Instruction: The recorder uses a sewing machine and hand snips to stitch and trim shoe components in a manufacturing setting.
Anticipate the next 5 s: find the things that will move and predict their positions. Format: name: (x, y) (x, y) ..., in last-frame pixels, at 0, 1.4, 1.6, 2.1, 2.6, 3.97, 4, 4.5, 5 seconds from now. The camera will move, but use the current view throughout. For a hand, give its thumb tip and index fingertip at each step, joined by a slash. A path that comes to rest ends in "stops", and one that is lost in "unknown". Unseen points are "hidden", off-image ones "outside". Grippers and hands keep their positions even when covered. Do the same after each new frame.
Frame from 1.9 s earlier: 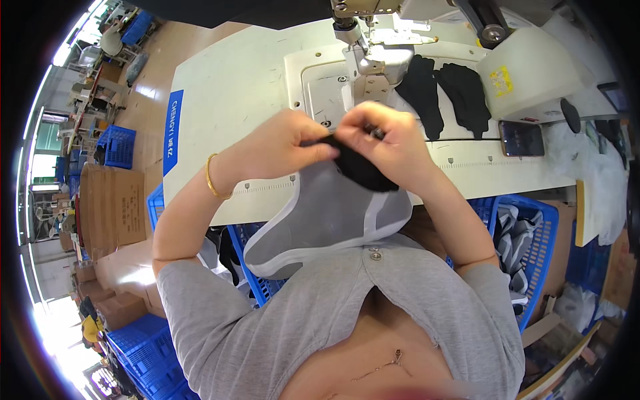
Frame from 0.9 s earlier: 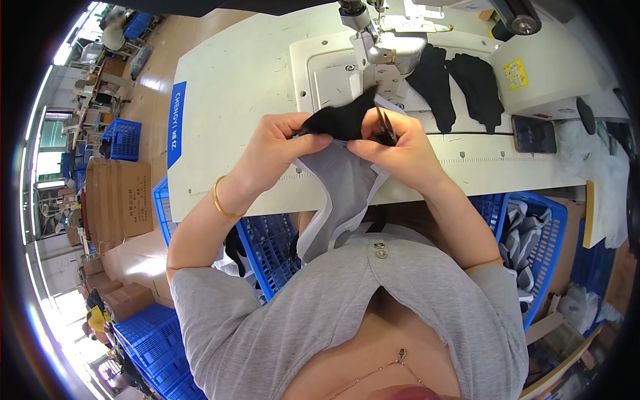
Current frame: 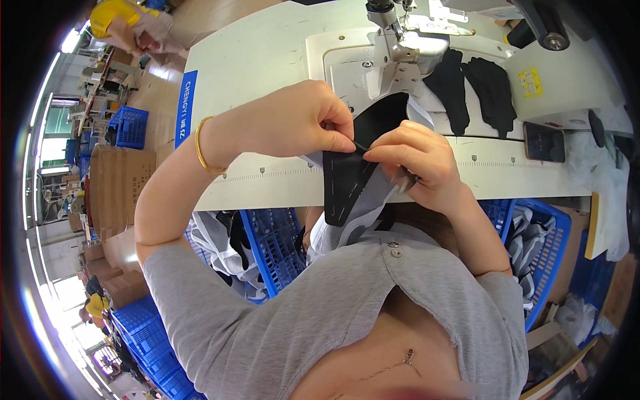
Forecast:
gray shoe upper with black lining: (358, 185) (372, 181) (373, 180) (373, 175) (369, 155) (355, 114) (355, 114) (354, 121) (355, 107)
black thread snips: (402, 176) (413, 162) (414, 162) (424, 155) (431, 127) (444, 83) (444, 83) (445, 92) (445, 77)
left hand: (348, 151)/(336, 149) (361, 138)/(353, 136) (361, 142)/(353, 136) (359, 126)/(357, 119) (366, 83)/(362, 81) (357, 37)/(358, 29) (342, 42)/(348, 29) (392, 117)/(401, 80) (394, 104)/(399, 69)
right hand: (390, 165)/(374, 156) (383, 159)/(391, 150) (383, 160)/(392, 151) (390, 155)/(396, 147) (396, 127)/(398, 125) (406, 77)/(404, 83) (407, 78)/(405, 83) (409, 85)/(401, 87) (409, 70)/(400, 72)

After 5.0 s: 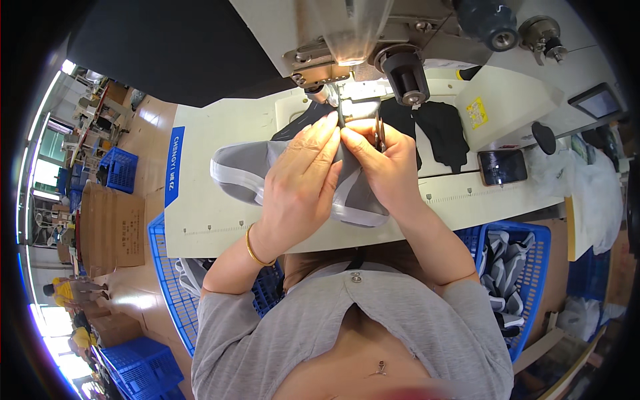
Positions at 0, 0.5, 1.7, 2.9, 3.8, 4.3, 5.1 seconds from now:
gray shoe upper with black lining: (305, 170) (316, 170) (318, 159) (295, 179) (313, 221) (319, 215) (309, 220)
black thread snips: (379, 133) (387, 142) (389, 128) (358, 180) (377, 173) (380, 182) (380, 195)
left hand: (336, 164)/(337, 134) (327, 137)/(334, 115) (327, 141)/(333, 117) (265, 172)/(264, 155) (338, 192)/(342, 171) (341, 194)/(347, 192) (337, 202)/(337, 200)
right hand: (348, 133)/(342, 135) (352, 145)/(350, 146) (357, 132)/(355, 128) (323, 194)/(330, 163) (356, 183)/(352, 184) (354, 193)/(353, 190) (362, 197)/(353, 192)

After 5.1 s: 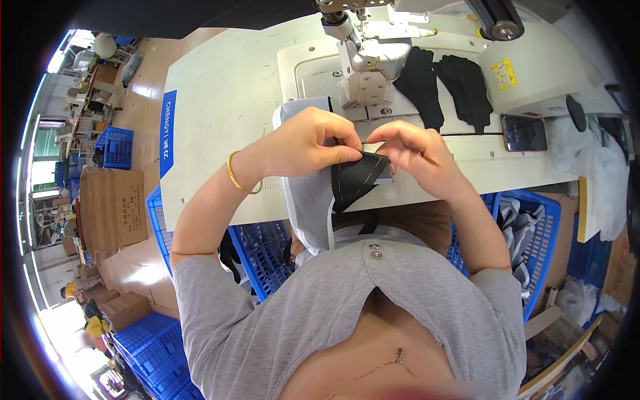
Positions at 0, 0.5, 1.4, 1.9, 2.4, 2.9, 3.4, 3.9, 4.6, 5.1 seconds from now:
gray shoe upper with black lining: (322, 180) (320, 184) (329, 172) (326, 172) (303, 93) (304, 82) (304, 79) (292, 68) (290, 59) (291, 54)
black thread snips: (405, 152) (391, 154) (392, 167) (390, 168) (405, 94) (417, 82) (411, 83) (408, 89) (407, 90) (402, 80)
left hand: (355, 159)/(354, 156) (353, 168)/(353, 159) (345, 159)/(344, 146) (338, 155)/(330, 148) (336, 45)/(343, 48) (323, 36)/(337, 47) (294, 31)/(316, 35) (330, 97)/(343, 62) (327, 89)/(346, 69) (325, 79)/(341, 58)
right hand: (384, 154)/(375, 148) (369, 166)/(371, 165) (381, 172)/(379, 160) (377, 175)/(377, 159) (367, 87)/(361, 92) (378, 73)/(370, 82) (376, 73)/(368, 81) (371, 78)/(362, 80) (369, 84)/(360, 90) (366, 75)/(359, 83)

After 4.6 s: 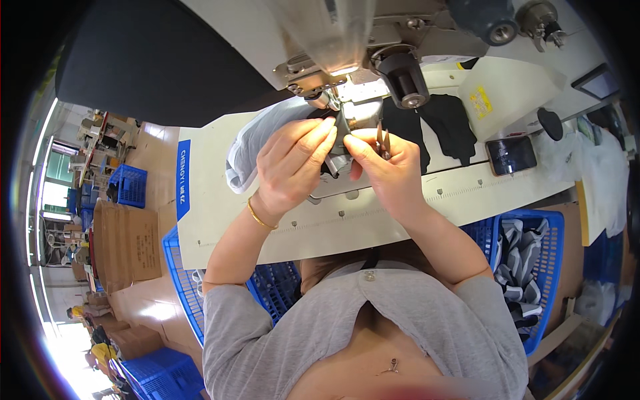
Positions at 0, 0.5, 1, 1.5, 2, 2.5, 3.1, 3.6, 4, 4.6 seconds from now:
gray shoe upper with black lining: (285, 125) (285, 120) (280, 119) (276, 115) (273, 112) (264, 114) (263, 115) (262, 114) (277, 115) (313, 109)
black thread snips: (383, 142) (378, 133) (373, 141) (369, 145) (364, 146) (360, 149) (357, 156) (355, 158) (359, 169) (356, 188)
left hand: (317, 148)/(330, 131) (315, 139)/(325, 121) (335, 148)/(344, 123) (328, 144)/(335, 127) (322, 135)/(331, 116) (330, 140)/(335, 116) (329, 141)/(335, 119) (331, 142)/(331, 117) (315, 133)/(311, 103) (298, 103)/(296, 94)
right hand: (350, 141)/(344, 147) (347, 133)/(342, 140) (348, 141)/(342, 143) (344, 142)/(336, 145) (340, 141)/(329, 139) (336, 145)/(332, 137) (336, 150)/(330, 130) (334, 154)/(328, 131) (340, 170)/(333, 154) (335, 186)/(321, 173)

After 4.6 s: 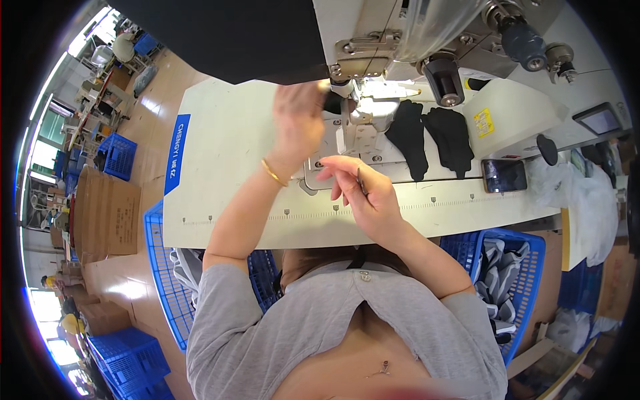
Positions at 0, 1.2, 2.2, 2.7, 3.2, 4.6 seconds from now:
gray shoe upper with black lining: (330, 102) (333, 229) (340, 227) (345, 222) stops
black thread snips: (361, 183) (362, 186) (385, 182) (383, 206) (388, 196) (386, 196)
left hand: (316, 93)/(316, 85) (337, 181)/(339, 194) (345, 179)/(351, 193) (345, 180)/(349, 182) (344, 178)/(347, 183) (337, 175)/(342, 184)
right hand: (341, 179)/(329, 164) (356, 200)/(365, 181) (373, 196)/(376, 187) (367, 212)/(369, 208) (376, 198)/(377, 187) (377, 201)/(378, 188)

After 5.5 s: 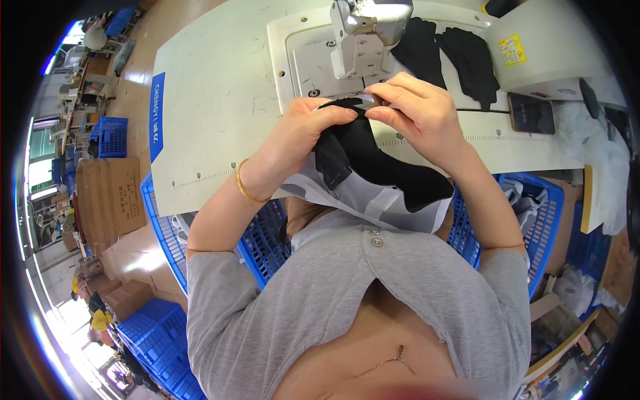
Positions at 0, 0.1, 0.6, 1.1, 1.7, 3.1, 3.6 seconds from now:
gray shoe upper with black lining: (360, 168) (359, 169) (355, 140) (359, 149) (356, 150) (343, 141) (346, 139)
black thread snips: (372, 102) (379, 93) (405, 70) (378, 82) (370, 103) (367, 125) (375, 120)
left hand: (349, 112)/(358, 120) (355, 114)/(363, 123) (336, 119)/(317, 99) (348, 115)/(347, 108) (340, 101)/(351, 103) (311, 95)/(327, 95) (314, 101)/(328, 98)
right hand: (372, 111)/(377, 93) (375, 105)/(382, 89) (381, 73)/(390, 82) (362, 89)/(369, 75) (366, 116)/(377, 97) (362, 137)/(370, 121) (367, 134)/(373, 119)

